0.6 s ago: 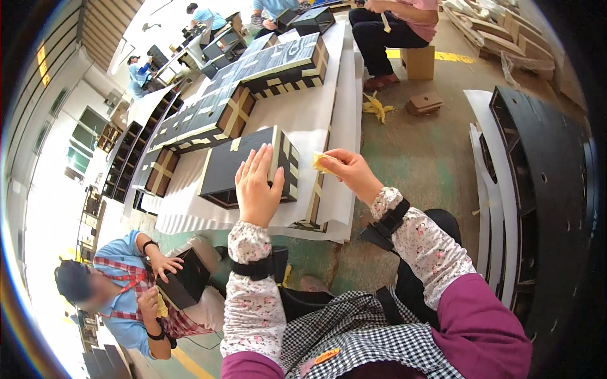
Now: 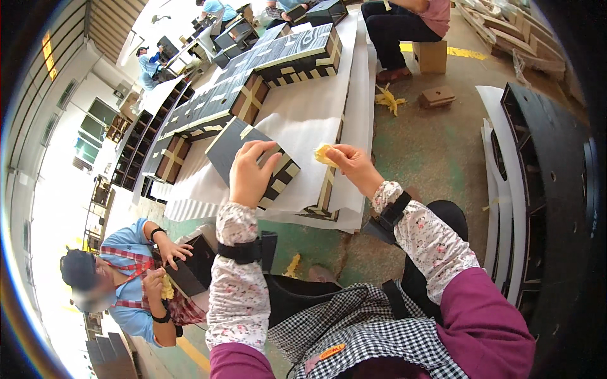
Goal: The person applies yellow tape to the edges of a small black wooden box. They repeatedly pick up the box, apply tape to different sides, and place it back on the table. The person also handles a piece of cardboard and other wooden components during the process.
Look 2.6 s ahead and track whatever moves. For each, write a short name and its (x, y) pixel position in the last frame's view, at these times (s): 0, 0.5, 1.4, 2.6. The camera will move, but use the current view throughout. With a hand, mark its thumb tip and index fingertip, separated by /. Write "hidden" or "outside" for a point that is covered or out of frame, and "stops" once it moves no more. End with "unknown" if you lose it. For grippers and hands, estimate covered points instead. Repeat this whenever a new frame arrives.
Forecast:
crumpled wad of yellow tape: (324, 154) (326, 155) (281, 125) (293, 134)
right hand: (327, 150)/(321, 154) (331, 152)/(323, 156) (289, 132)/(289, 129) (296, 146)/(296, 138)

